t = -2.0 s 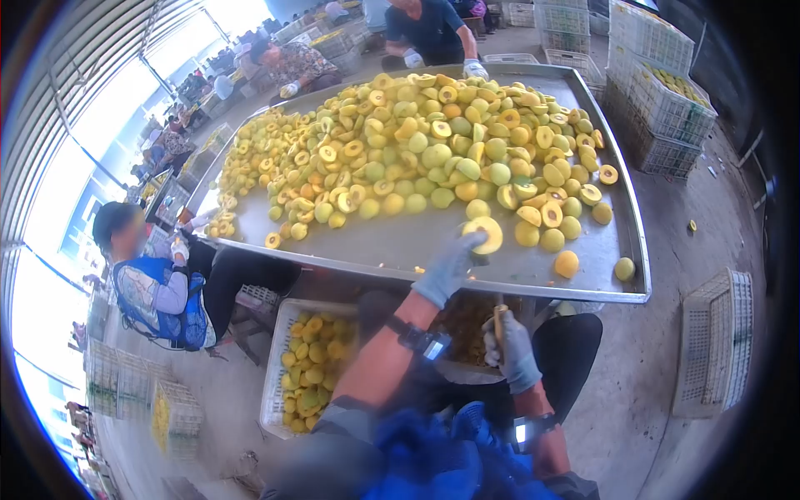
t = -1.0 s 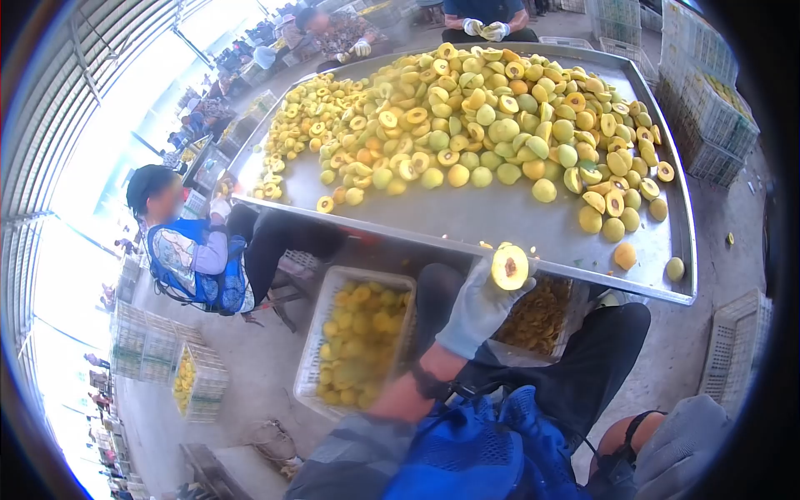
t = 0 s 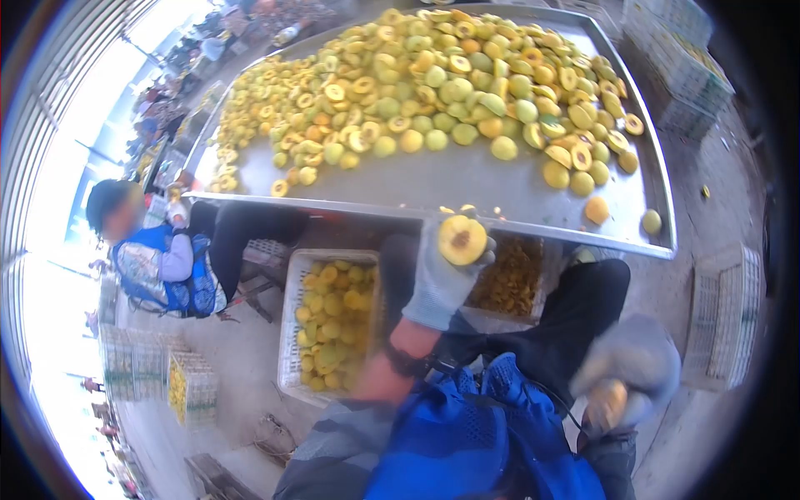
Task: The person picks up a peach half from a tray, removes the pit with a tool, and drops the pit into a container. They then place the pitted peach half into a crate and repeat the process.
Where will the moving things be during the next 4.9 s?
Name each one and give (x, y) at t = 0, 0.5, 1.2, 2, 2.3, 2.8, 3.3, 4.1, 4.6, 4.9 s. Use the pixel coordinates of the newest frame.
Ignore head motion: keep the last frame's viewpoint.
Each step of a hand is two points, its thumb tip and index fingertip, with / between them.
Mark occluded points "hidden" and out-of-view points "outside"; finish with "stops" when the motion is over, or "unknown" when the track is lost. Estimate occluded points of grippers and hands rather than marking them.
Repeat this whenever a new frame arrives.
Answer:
wooden-handled pitting tool: (606, 403) (517, 256) (516, 257) (513, 262) (515, 263) (520, 265) (521, 281) (523, 271) (503, 266) (517, 262)
yellow peach half: (461, 240) (495, 240) (507, 237) (510, 240) (512, 240) (519, 242) (525, 253) (320, 259) hidden hidden
left hand: (435, 215)/(468, 210) (478, 213)/(504, 213) (481, 216)/(507, 216) (491, 217)/(512, 220) (492, 222)/(512, 223) (499, 217)/(529, 226) (513, 213)/(540, 250) (302, 236)/(319, 237) (556, 208)/(559, 191) (607, 226)/(612, 205)
right hand: (592, 418)/(587, 392) (515, 262)/(511, 258) (509, 268)/(506, 266) (508, 269)/(504, 278) (509, 271)/(503, 276) (516, 270)/(504, 285) (527, 270)/(527, 312) (529, 252)/(512, 280) (501, 269)/(492, 283) (510, 272)/(505, 283)

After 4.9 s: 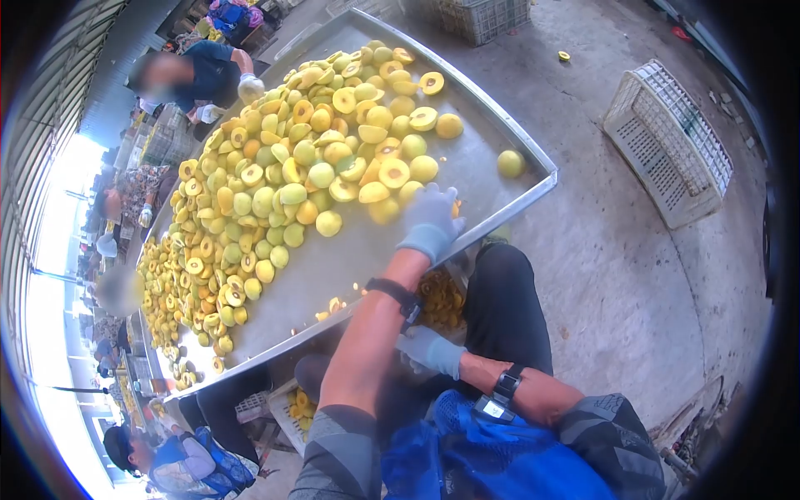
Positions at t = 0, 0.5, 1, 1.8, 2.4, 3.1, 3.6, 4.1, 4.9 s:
wooden-handled pitting tool: (388, 330) (399, 312) (374, 336) (375, 345) (367, 350) (362, 340) stops
orange-yellow peach half: (451, 207) (340, 292) (359, 324) (362, 329) (352, 333) (351, 328) (341, 333) (351, 332) (357, 324)
left hand: (457, 220)/(450, 195) (312, 300)/(328, 278) (315, 326)/(348, 303) (318, 329)/(355, 310) (313, 333)/(343, 317) (307, 326)/(339, 312) (325, 344)/(333, 323) (316, 327)/(336, 318) (321, 336)/(345, 315)
right hand: (391, 340)/(395, 350) (398, 313)/(396, 335) (369, 344)/(377, 349) (367, 353)/(380, 359) (360, 356)/(369, 361) (360, 359)/(366, 362) (361, 353)/(377, 346) (356, 354)/(368, 348) (367, 351)/(375, 367)

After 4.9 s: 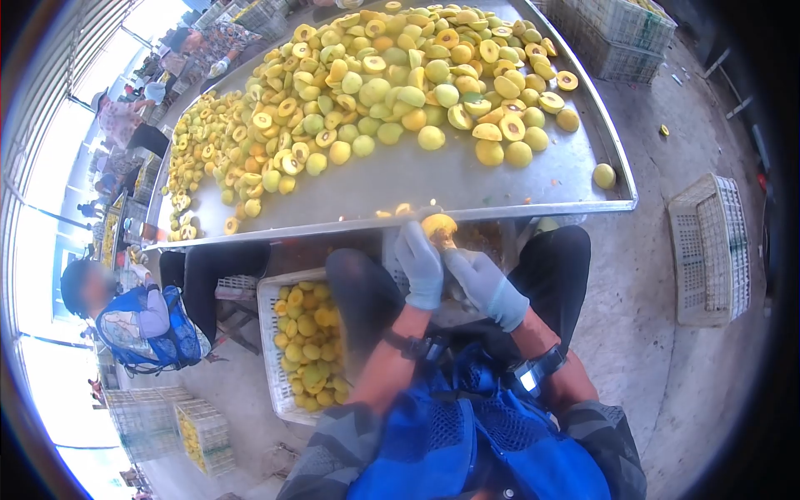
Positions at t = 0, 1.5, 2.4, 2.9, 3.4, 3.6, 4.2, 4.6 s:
wooden-handled pitting tool: (448, 246) (467, 250) (475, 240) (474, 240) (446, 241) (447, 238) (433, 239) (430, 250)
orange-yellow peach half: (438, 229) (345, 246) hidden hidden hidden hidden hidden hidden
yellow peach half: (489, 151) (489, 151) (494, 125) (465, 152) (419, 217) (419, 228) (413, 230) (410, 235)
brown peach pit: hidden hidden hidden hidden (422, 218) (424, 231) (421, 232) (417, 237)
left hand: (409, 219)/(435, 214) (341, 244)/(333, 227) (509, 160)/(502, 137) (469, 147)/(468, 142) (408, 209)/(424, 196) (386, 208)/(426, 201) (398, 221)/(417, 207) (371, 216)/(414, 207)
right hand: (448, 253)/(440, 276) (479, 234)/(464, 267) (476, 235)/(468, 259) (473, 240)/(467, 260) (443, 249)/(447, 262) (443, 247)/(449, 261) (432, 245)/(431, 268) (425, 254)/(425, 269)

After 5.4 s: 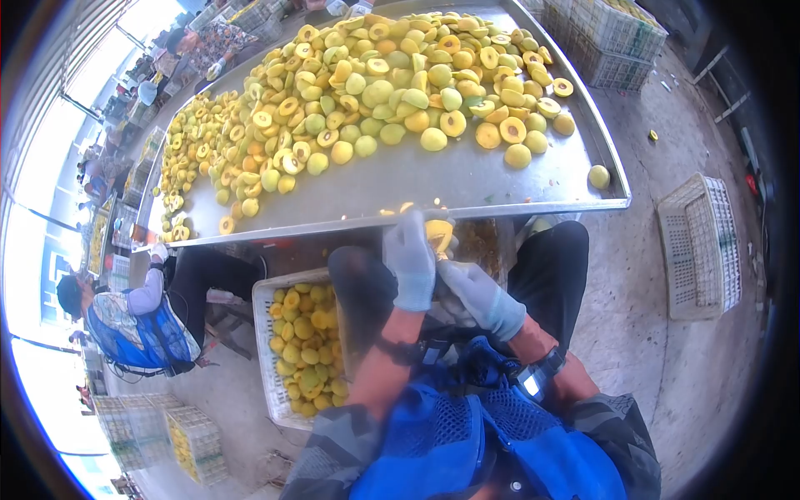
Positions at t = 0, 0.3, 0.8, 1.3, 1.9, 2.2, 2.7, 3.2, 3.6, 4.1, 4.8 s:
wooden-handled pitting tool: (442, 257) (449, 272) (467, 275) (480, 254) (472, 237) (473, 240) (473, 239) (456, 262) (470, 245) (492, 219) (481, 214)
yellow peach half: (438, 235) (452, 244) (454, 230) (437, 230) (453, 236) (355, 250) hidden hidden hidden hidden hidden
greenish-yellow peach half: (599, 176) (599, 176) (599, 176) (599, 176) (599, 176) (599, 176) (599, 176) (599, 176) (582, 182) (433, 184) (449, 223)
left hand: (411, 211)/(445, 222) (443, 221)/(463, 237) (443, 208)/(464, 216) (425, 212)/(437, 206) (430, 213)/(446, 217) (332, 231)/(342, 227) (274, 283)/(272, 284) (605, 176)/(608, 164) (589, 186)/(590, 175) (417, 161)/(443, 163) (427, 198)/(456, 197)
right hand: (442, 261)/(445, 294) (455, 259)/(473, 298) (474, 257)/(469, 290) (493, 243)/(473, 271) (461, 259)/(445, 247) (466, 256)/(462, 241) (468, 252)/(466, 253) (454, 266)/(449, 268) (455, 268)/(454, 266) (488, 222)/(477, 225) (469, 222)/(475, 204)

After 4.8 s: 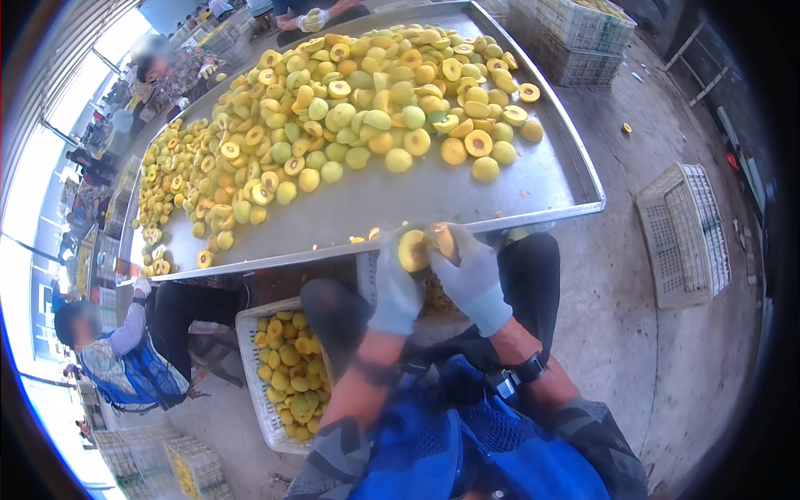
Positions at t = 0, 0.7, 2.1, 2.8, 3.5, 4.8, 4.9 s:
wooden-handled pitting tool: (444, 240) (440, 265) (426, 281) (422, 294) (443, 221) hidden hidden
heap of peach halves: (392, 102) (392, 102) (392, 102) (392, 102) (392, 102) (335, 117) (336, 119)
left hand: (388, 229)/(419, 223) (389, 243)/(415, 236) (391, 235)/(425, 246) (398, 233)/(430, 254) (258, 353)/(260, 361) (263, 141)/(247, 143) (268, 142)/(246, 140)
right hand: (431, 250)/(438, 230) (430, 277)/(430, 275) (417, 292)/(418, 308) (429, 283)/(444, 317) (441, 236)/(446, 220) (450, 60)/(447, 62) (449, 60)/(448, 61)

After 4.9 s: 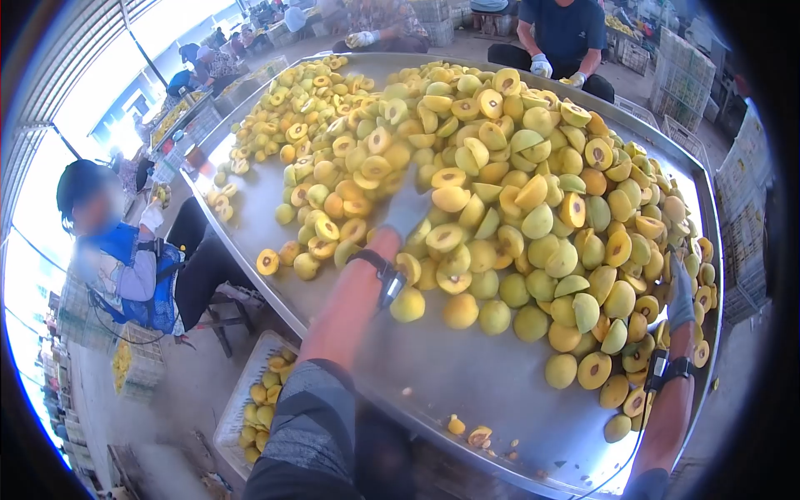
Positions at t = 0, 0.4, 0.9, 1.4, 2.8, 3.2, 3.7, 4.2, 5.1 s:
heap of peach halves: (535, 227) (534, 227) (556, 293) (528, 366) (541, 427) stops
left hand: (439, 191)/(412, 162) (472, 200)/(458, 157) (511, 264)/(533, 207) (505, 337)/(527, 286) outside outside outside outside outside
right hand: (676, 255)/(670, 248) (659, 239)/(657, 235) (612, 257)/(619, 243) (576, 328)/(584, 294) outside outside outside outside outside

